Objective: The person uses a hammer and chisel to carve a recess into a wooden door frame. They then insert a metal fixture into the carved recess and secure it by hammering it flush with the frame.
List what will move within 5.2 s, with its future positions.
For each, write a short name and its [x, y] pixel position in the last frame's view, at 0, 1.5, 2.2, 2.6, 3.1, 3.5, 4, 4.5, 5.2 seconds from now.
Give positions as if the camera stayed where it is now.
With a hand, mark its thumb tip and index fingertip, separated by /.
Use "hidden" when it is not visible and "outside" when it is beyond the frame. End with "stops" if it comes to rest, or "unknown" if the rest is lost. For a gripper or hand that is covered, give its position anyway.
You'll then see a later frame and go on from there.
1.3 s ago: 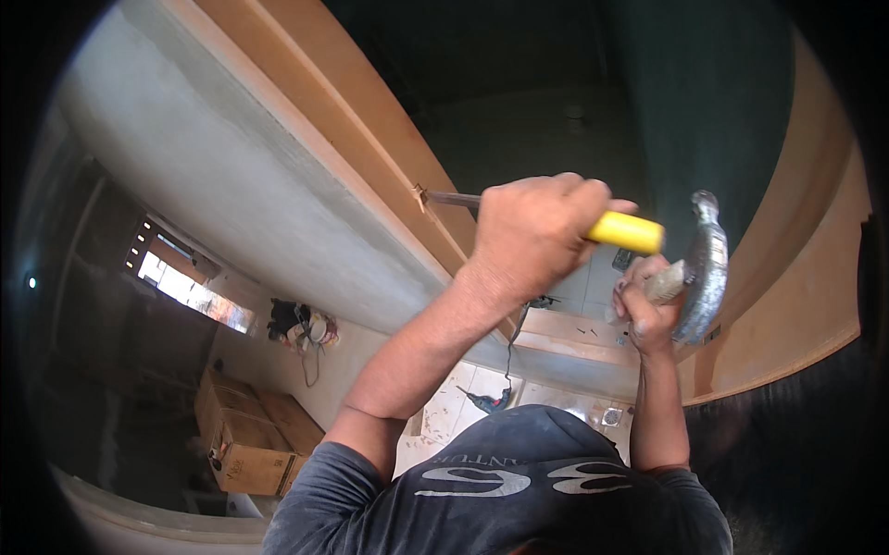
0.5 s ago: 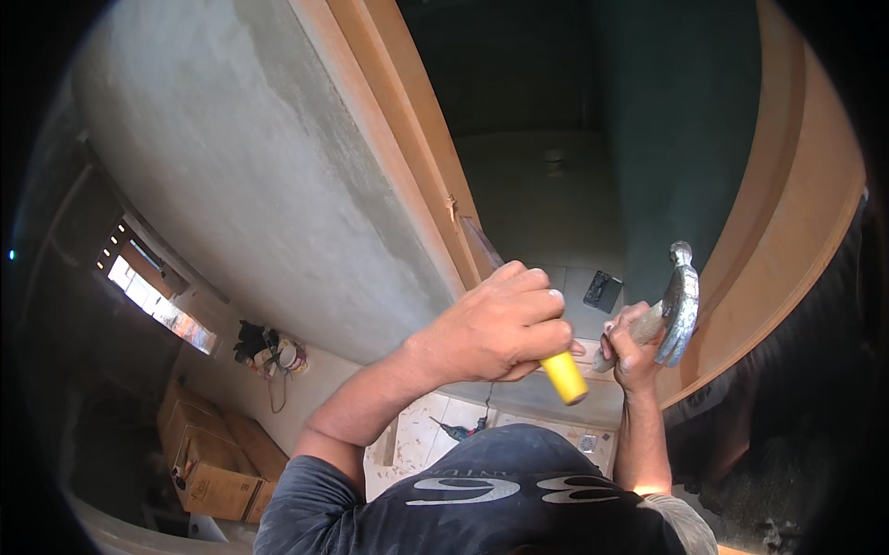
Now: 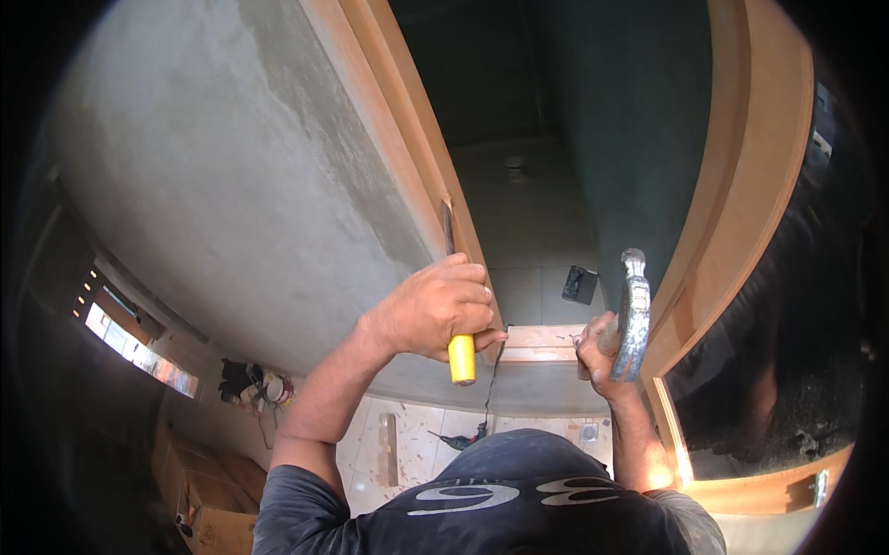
yellow-handled chisel: [461, 341] [443, 305] [466, 303] [457, 295] [459, 295] [446, 291] [450, 289] [455, 289] [524, 355]
claw hammer with wooden handle: [626, 322] [468, 380] [508, 415] [497, 406] [476, 432] [470, 415] [481, 384] [621, 368] [645, 325]
left hand: [502, 335]/[465, 330] [466, 307]/[453, 300] [517, 283]/[471, 292] [509, 269]/[468, 286] [511, 266]/[470, 283] [499, 264]/[461, 280] [501, 261]/[464, 277] [520, 297]/[467, 282] [556, 384]/[525, 330]
right hand: [580, 341]/[588, 339] [515, 370]/[524, 362] [540, 403]/[536, 384] [533, 395]/[535, 383] [515, 393]/[524, 385] [517, 376]/[524, 368] [528, 381]/[535, 368] [595, 352]/[605, 368] [621, 338]/[621, 330]

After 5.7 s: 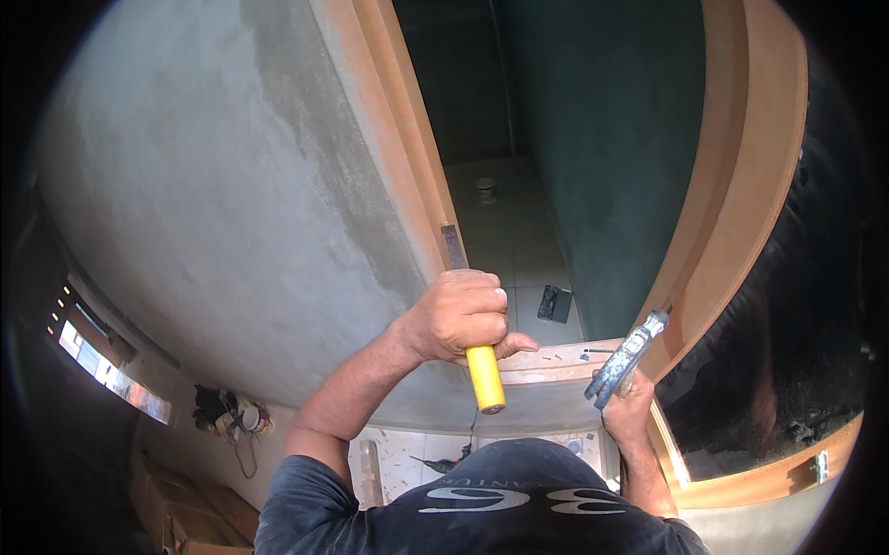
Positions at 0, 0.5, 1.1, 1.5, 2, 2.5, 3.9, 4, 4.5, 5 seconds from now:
yellow-handled chisel: [479, 352] [469, 350] [465, 348] [466, 344] [460, 338] [457, 329] [443, 335] [438, 336] [426, 329] [432, 339]
claw hammer with wooden handle: [625, 362] [618, 372] [610, 376] [599, 376] [509, 464] [508, 511] [477, 407] [473, 449] [468, 406] [469, 429]
left hand: [529, 352]/[476, 336] [522, 351]/[473, 336] [522, 348]/[472, 336] [524, 342]/[476, 333] [517, 335]/[469, 326] [517, 328]/[470, 320] [506, 334]/[465, 318] [502, 335]/[462, 317] [493, 326]/[452, 310] [498, 332]/[458, 318]
right hand: [597, 375]/[600, 376] [594, 390]/[593, 385] [587, 391]/[586, 385] [576, 393]/[575, 384] [515, 416]/[543, 432] [512, 438]/[534, 447] [517, 403]/[528, 403] [509, 418]/[523, 420] [520, 395]/[527, 400] [511, 411]/[521, 405]

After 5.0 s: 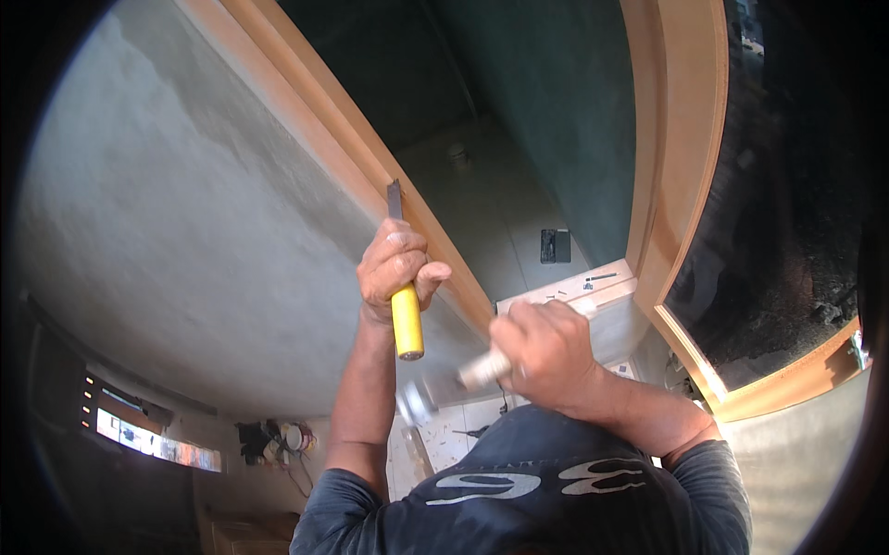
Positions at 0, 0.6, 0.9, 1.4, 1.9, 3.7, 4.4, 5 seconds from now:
yellow-handled chisel: [404, 293] [418, 353] [472, 301] [485, 275] [475, 291] [449, 287] [437, 278] [429, 271]
claw hammer with wooden handle: [468, 376] [607, 287] [571, 268] [542, 265] [555, 297] [579, 293] [533, 394] [494, 370]
left hand: [465, 269]/[425, 266] [480, 355]/[442, 302] [496, 273]/[473, 269] [457, 264]/[446, 252] [443, 249]/[474, 251] [423, 228]/[445, 232] [415, 218]/[434, 224] [412, 213]/[428, 217]
right hand: [508, 349]/[513, 338] [574, 308]/[579, 304] [533, 326]/[523, 306] [511, 324]/[505, 300] [496, 353]/[501, 315] [541, 322]/[552, 320] [506, 365]/[533, 347] [498, 352]/[517, 347]

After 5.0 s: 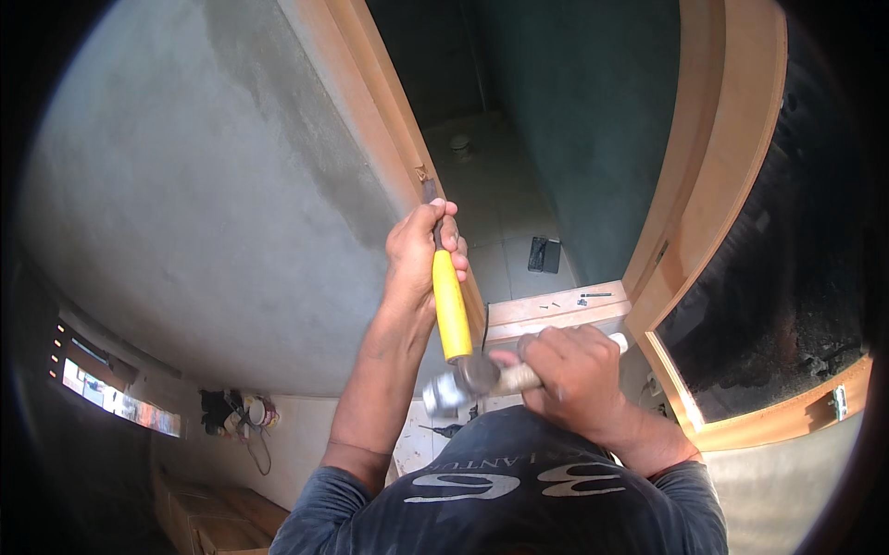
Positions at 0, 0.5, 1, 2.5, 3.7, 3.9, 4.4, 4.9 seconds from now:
yellow-handled chisel: [443, 265] [439, 263] [494, 291] [535, 166] [534, 150] [531, 155] [545, 175] [541, 163]
claw hammer with wooden handle: [503, 380] [490, 372] [617, 369] [634, 230] [633, 174] [614, 176] [625, 201] [633, 194]
left hand: [435, 200]/[451, 208] [434, 198]/[451, 206] [463, 227]/[480, 234] [554, 160]/[529, 165] [547, 145]/[525, 153] [543, 148]/[522, 156] [563, 162]/[537, 176] [554, 154]/[531, 164]
right hand: [508, 362]/[530, 360] [513, 345]/[525, 346] [530, 402]/[548, 319] [604, 256]/[593, 229] [591, 193]/[602, 195] [581, 208]/[585, 201] [593, 234]/[600, 225] [593, 213]/[599, 211]

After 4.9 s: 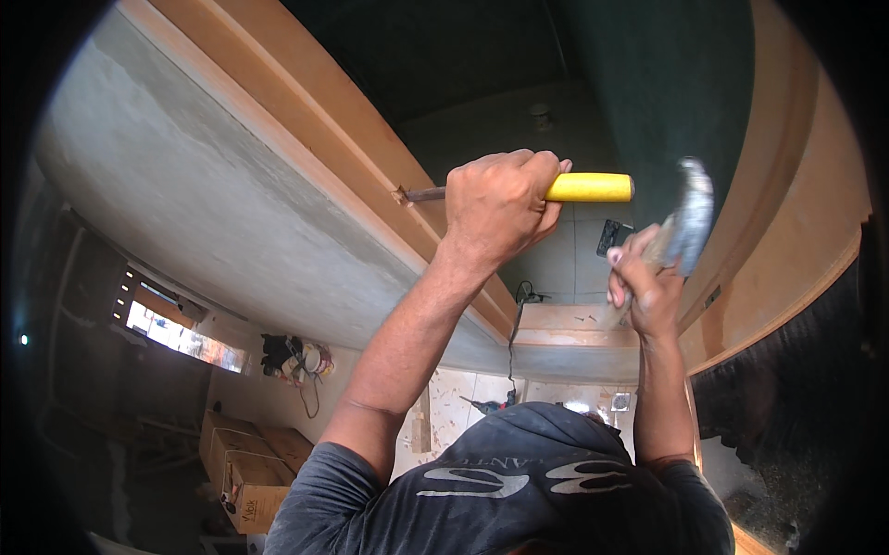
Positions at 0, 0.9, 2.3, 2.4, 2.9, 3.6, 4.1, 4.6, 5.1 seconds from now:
yellow-handled chisel: [553, 187] [539, 200] [544, 188] [573, 250] [526, 344] [395, 354] [387, 347] [390, 339] [445, 335]
claw hammer with wooden handle: [672, 236] [652, 233] [665, 231] [692, 267] [671, 296] [570, 382] [447, 453] [443, 400] [500, 418]
left hand: [572, 176]/[540, 188] [566, 178]/[527, 198] [571, 177]/[534, 193] [599, 228]/[555, 237] [547, 340]/[509, 325] [438, 325]/[388, 344] [432, 317]/[381, 339] [434, 312]/[383, 334] [484, 305]/[440, 322]
right hand: [616, 253]/[624, 251] [615, 265]/[625, 267] [622, 256]/[633, 268] [629, 277]/[643, 292] [615, 312]/[629, 325] [531, 385]/[538, 385] [453, 411]/[480, 437] [478, 401]/[474, 388] [507, 404]/[520, 411]

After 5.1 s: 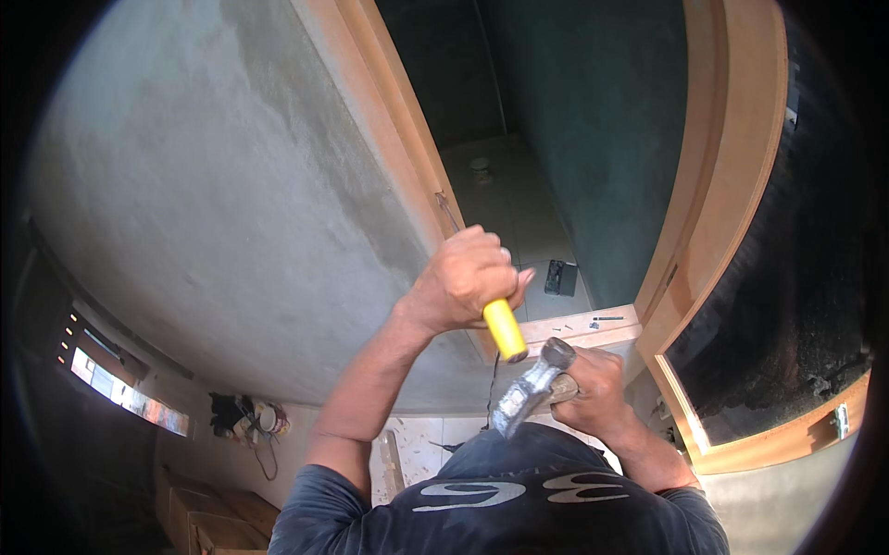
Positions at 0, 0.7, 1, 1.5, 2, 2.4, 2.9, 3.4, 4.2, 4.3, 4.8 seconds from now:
yellow-handled chisel: [495, 308] [464, 341] [458, 330] [441, 325] [438, 310] [424, 290] [444, 309] [438, 315] [561, 283] [565, 289] [571, 246]
claw hammer with wooden handle: [542, 390] [536, 407] [524, 408] [484, 392] [505, 392] [546, 376] [558, 365] [546, 371] [620, 311] [617, 309] [616, 302]
left hand: [525, 278]/[493, 292] [496, 299]/[463, 319] [491, 292]/[459, 311] [478, 289]/[447, 306] [493, 292]/[467, 290] [438, 270]/[432, 241] [502, 291]/[502, 271] [483, 303]/[505, 291] [584, 289]/[557, 267] [586, 296]/[561, 270] [595, 256]/[564, 236]
right hand: [544, 376]/[561, 376] [535, 384]/[559, 388] [528, 378]/[552, 386] [515, 365]/[523, 356] [535, 387]/[539, 371] [556, 367]/[579, 373] [575, 374]/[586, 366] [565, 377]/[575, 370] [604, 327]/[603, 318] [602, 325]/[602, 318] [600, 318]/[600, 314]

